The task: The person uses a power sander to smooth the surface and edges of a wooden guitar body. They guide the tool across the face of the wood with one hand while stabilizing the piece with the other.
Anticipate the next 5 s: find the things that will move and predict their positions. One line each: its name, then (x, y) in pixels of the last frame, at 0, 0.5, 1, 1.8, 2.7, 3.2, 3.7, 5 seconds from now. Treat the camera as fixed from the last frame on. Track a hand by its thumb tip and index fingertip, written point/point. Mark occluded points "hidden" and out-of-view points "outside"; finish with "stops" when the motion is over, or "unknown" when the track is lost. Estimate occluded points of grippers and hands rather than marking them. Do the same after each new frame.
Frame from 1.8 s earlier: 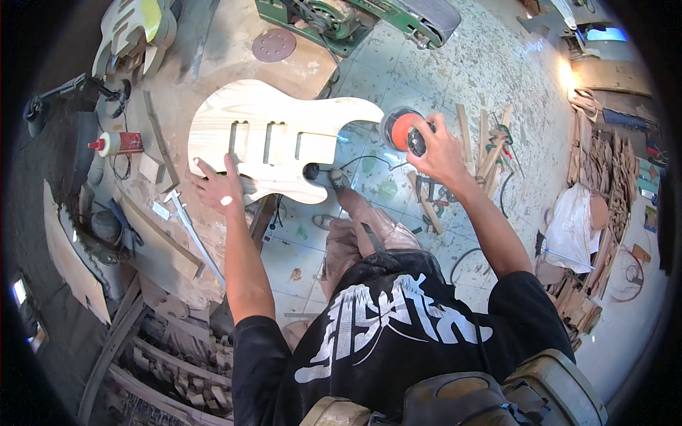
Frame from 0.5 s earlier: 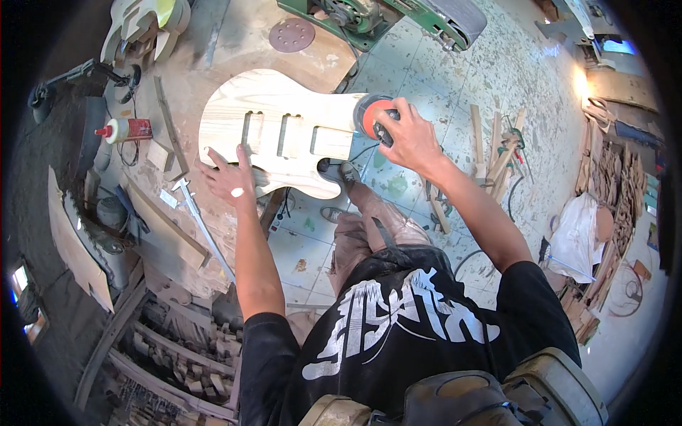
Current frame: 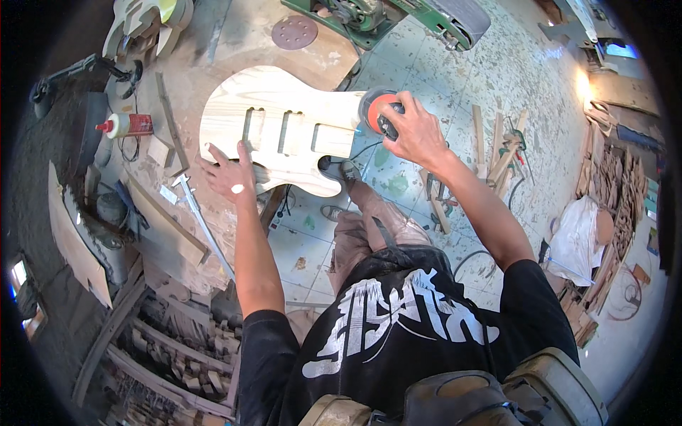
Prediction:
orange and black orbital sander: (383, 113) (375, 108) (376, 111) (372, 110) (376, 112) (434, 137) (398, 118) (413, 157)
pale wooden guitar body: (283, 130) (283, 129) (283, 130) (283, 131) (284, 129) (284, 129) (284, 131) (272, 150)
right hand: (390, 137)/(381, 111) (386, 136)/(374, 112) (389, 138)/(376, 116) (386, 136)/(374, 112) (388, 135)/(378, 108) (434, 157)/(432, 130) (403, 142)/(398, 116) (429, 168)/(423, 139)

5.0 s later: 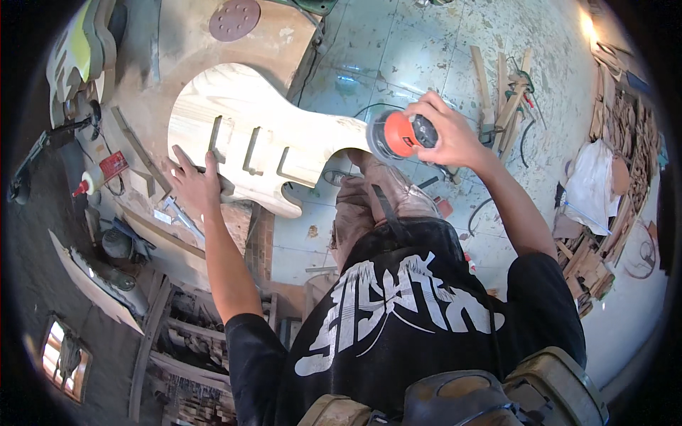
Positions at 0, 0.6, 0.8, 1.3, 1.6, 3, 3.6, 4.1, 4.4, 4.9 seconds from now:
orange and black orbital sander: (400, 134) (394, 132) (374, 121) (439, 170) (416, 154) (449, 170) (403, 169) (396, 149) (408, 156) (428, 166)
pale wooden guitar body: (249, 144) (248, 139) (246, 139) (240, 141) (238, 143) (246, 119) (249, 113) (258, 127) (257, 132) (252, 147)
left hand: (209, 151)/(174, 146) (208, 147)/(174, 144) (205, 148)/(172, 146) (200, 151)/(168, 148) (200, 152)/(167, 150) (213, 152)/(176, 169) (223, 151)/(185, 171) (239, 164)/(201, 189) (239, 162)/(195, 141) (238, 183)/(191, 180)
right hand: (419, 145)/(408, 112) (413, 144)/(401, 114) (392, 133)/(376, 102) (444, 188)/(446, 159) (431, 174)/(426, 145) (455, 184)/(460, 157) (421, 182)/(412, 149) (412, 161)/(409, 129) (422, 167)/(422, 135) (438, 176)/(446, 145)

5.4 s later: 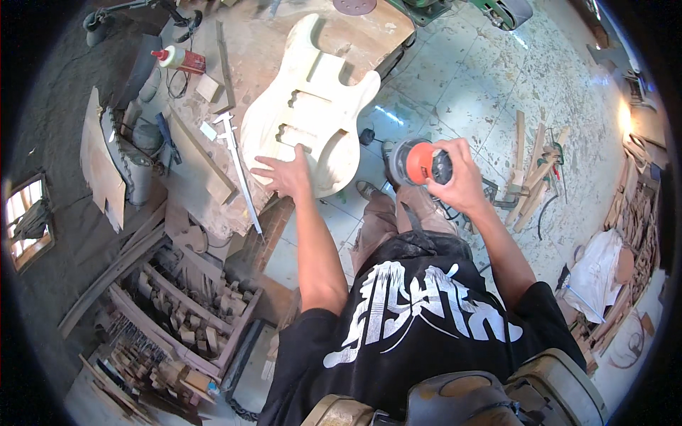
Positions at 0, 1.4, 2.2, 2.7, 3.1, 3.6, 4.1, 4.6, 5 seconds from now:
orange and black orbital sander: (421, 163) (367, 136) (364, 137) (364, 138) (392, 90) (378, 90) (365, 93) (369, 84) (365, 90)
left hand: (300, 146)/(255, 158) (286, 123)/(253, 116) unknown
right hand: (433, 179)/(438, 145) (383, 155)/(376, 121) (380, 154)/(371, 121) (379, 152)/(372, 119) (403, 108)/(399, 79) (392, 114)/(381, 87) (380, 115)/(369, 91) (379, 111)/(371, 83) (379, 113)/(368, 86)

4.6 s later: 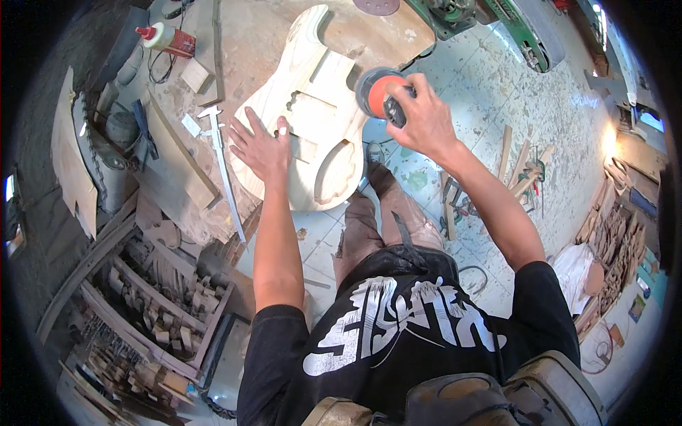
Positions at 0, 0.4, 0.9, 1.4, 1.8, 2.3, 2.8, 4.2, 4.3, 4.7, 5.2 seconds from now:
orange and black orbital sander: (384, 97) (379, 103) (388, 98) (405, 90) (394, 102) (384, 110) (384, 104) (421, 68) (430, 79) (404, 109) (405, 104)
right hand: (389, 126)/(388, 97) (388, 129)/(384, 100) (395, 123)/(392, 95) (412, 108)/(414, 78) (406, 122)/(404, 92) (399, 123)/(394, 94) (400, 117)/(396, 85) (428, 83)/(433, 54) (436, 93)/(444, 64) (415, 123)/(418, 94) (414, 119)/(415, 87)

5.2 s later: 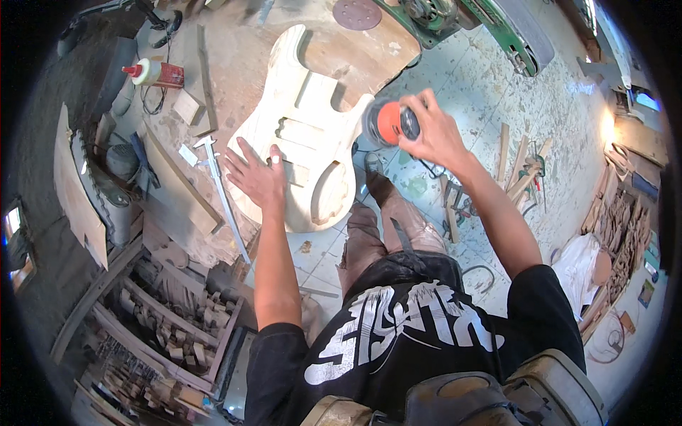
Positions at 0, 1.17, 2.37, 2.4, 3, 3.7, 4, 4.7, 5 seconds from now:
orange and black orbital sander: (391, 121) (386, 101) (368, 176) (368, 170) (373, 168) (362, 187) (360, 239) (379, 208) (371, 186)
right hand: (402, 135)/(401, 103) (399, 110)/(395, 78) (385, 191)/(379, 163) (385, 187)/(378, 158) (386, 187)/(384, 159) (376, 206)/(368, 180) (372, 260)/(365, 244) (391, 224)/(387, 198) (385, 202)/(378, 173)

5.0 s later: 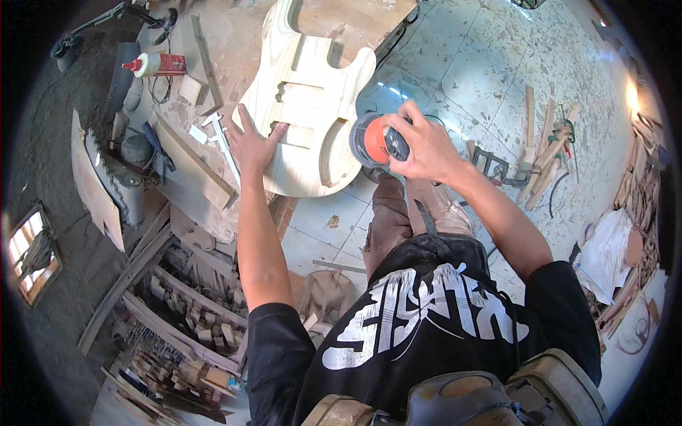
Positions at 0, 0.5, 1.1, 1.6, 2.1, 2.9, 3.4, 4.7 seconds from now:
orange and black orbital sander: (379, 141) (374, 140) (368, 133) (369, 132) (452, 98) (444, 141) (392, 154) (363, 121)
right hand: (396, 158)/(385, 125) (392, 154)/(377, 120) (385, 146)/(369, 111) (386, 142)/(372, 111) (459, 109)/(469, 76) (455, 156)/(461, 122) (406, 170)/(399, 134) (378, 139)/(366, 104)

